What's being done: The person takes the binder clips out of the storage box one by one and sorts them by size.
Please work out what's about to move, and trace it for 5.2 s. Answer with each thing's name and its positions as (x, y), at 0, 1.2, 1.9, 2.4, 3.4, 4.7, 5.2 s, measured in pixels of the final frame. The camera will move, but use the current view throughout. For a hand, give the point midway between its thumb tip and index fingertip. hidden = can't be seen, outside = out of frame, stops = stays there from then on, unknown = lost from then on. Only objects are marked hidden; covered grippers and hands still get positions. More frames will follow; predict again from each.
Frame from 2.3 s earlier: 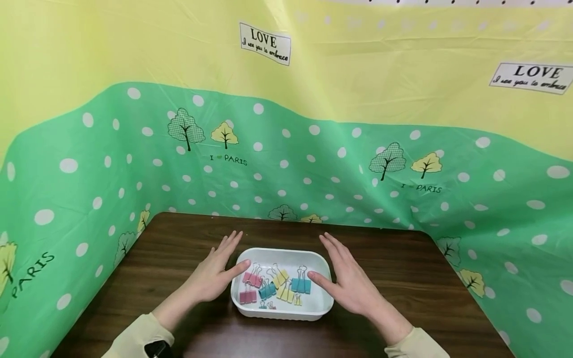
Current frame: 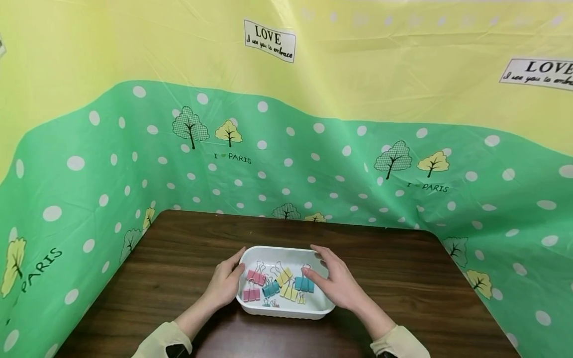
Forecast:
large blue binder clip: (304, 283) (304, 283) (304, 284) (304, 285) (305, 276) (322, 266) (334, 265)
right hand: (315, 259) (313, 268) (312, 269) (312, 271) (315, 263) (334, 252) (348, 250)

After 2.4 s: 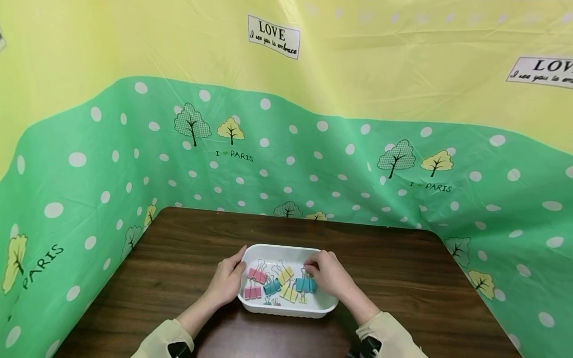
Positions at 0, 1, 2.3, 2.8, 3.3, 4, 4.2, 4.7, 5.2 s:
large blue binder clip: (305, 283) (307, 275) (325, 265) (336, 265) (349, 268) (354, 274) (355, 276) (354, 282) (354, 285)
right hand: (313, 270) (317, 261) (336, 251) (350, 250) (363, 251) (369, 259) (368, 261) (366, 268) (366, 270)

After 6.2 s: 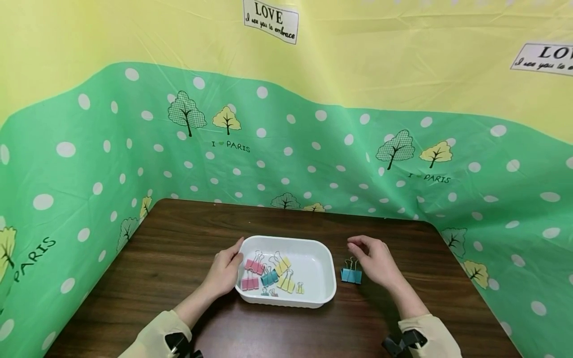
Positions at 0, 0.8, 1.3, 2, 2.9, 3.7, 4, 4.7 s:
right hand: (358, 244) (339, 235) (322, 236) (304, 242) (291, 248) (285, 253) (284, 255) (284, 258)

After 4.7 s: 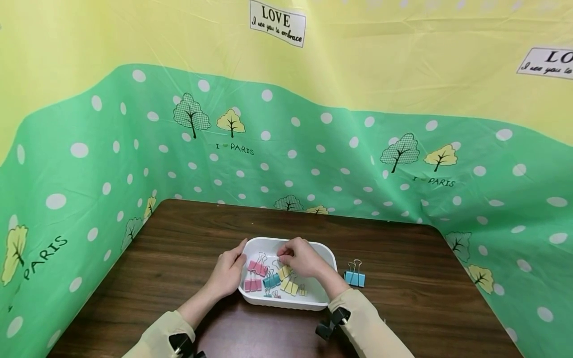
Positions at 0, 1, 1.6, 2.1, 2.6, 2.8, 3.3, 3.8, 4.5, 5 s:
large yellow binder clip: (285, 271) (287, 266) (296, 261) (306, 258) (318, 256) (323, 256) (347, 260) (368, 265) (384, 274) (384, 280)
right hand: (288, 260) (293, 252) (303, 248) (313, 244) (326, 242) (332, 242) (355, 245) (378, 250) (394, 259) (394, 266)

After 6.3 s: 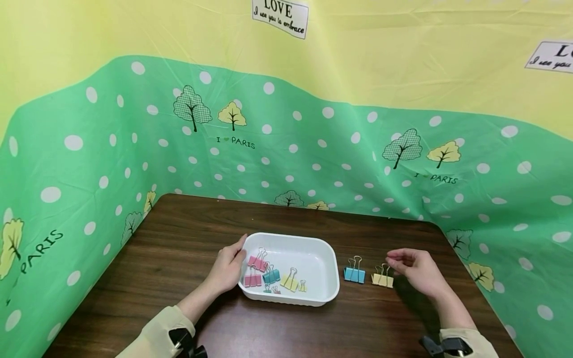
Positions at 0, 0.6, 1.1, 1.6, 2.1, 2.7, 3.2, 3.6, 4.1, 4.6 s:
right hand: (397, 261) (390, 250) (368, 240) (346, 238) (325, 238) (302, 239) (289, 240) (281, 241) (276, 244) (272, 247)

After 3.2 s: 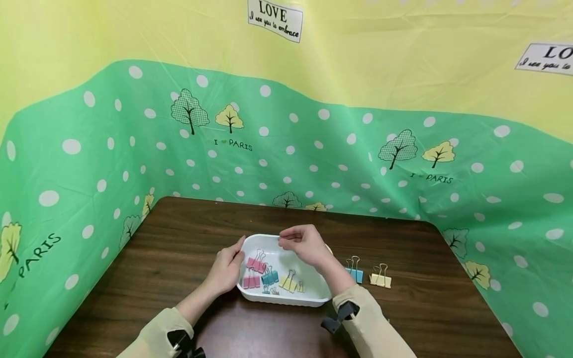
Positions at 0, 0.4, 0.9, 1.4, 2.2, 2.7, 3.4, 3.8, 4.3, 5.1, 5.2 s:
large pink binder clip: (256, 265) (256, 265) (256, 265) (256, 265) (257, 265) (257, 265) (259, 259) (263, 254) (275, 249) (304, 246) (308, 245)
right hand: (287, 241) (279, 242) (274, 245) (270, 248) (266, 253) (267, 253) (270, 246) (275, 241) (287, 234) (315, 229) (319, 229)

